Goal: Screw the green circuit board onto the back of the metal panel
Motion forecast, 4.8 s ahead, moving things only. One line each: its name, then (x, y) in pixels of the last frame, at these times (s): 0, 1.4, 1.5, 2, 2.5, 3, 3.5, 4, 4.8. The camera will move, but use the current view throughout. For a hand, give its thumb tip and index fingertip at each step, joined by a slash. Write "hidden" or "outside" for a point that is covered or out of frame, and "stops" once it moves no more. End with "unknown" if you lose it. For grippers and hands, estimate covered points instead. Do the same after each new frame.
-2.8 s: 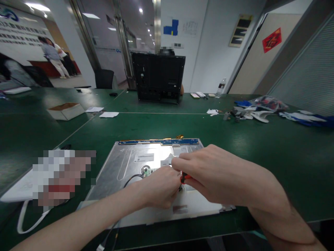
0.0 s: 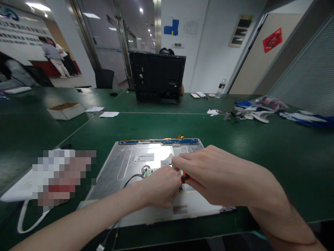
orange and black screwdriver: (185, 178) (185, 172) (185, 172) (191, 179) (192, 176) (189, 169) stops
right hand: (189, 180)/(183, 176) (182, 178)/(182, 170) (181, 179)/(182, 171) (187, 182)/(186, 172) (188, 182)/(186, 173) (189, 173)/(186, 156) (185, 174)/(184, 158) (183, 172)/(184, 159) (186, 174)/(189, 160)

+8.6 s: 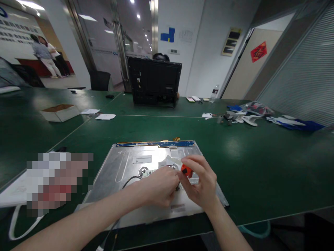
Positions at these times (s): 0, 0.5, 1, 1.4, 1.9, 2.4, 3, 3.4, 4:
right hand: (182, 172)/(181, 161) (180, 174)/(182, 163) (181, 174)/(182, 161) (188, 174)/(186, 159) (187, 171)/(184, 156) (183, 171)/(184, 161) (183, 172)/(188, 163) (187, 175)/(187, 160) (189, 174)/(187, 158)

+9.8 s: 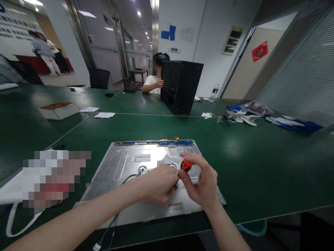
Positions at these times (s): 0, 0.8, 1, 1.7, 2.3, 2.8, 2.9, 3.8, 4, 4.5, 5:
right hand: (183, 172)/(186, 158) (183, 174)/(186, 160) (182, 170)/(186, 158) (187, 170)/(185, 156) (188, 171)/(193, 159) (188, 172)/(188, 157) (184, 173)/(189, 158) (188, 170)/(186, 156) (180, 172)/(188, 158) (186, 169)/(186, 155) (183, 171)/(190, 157)

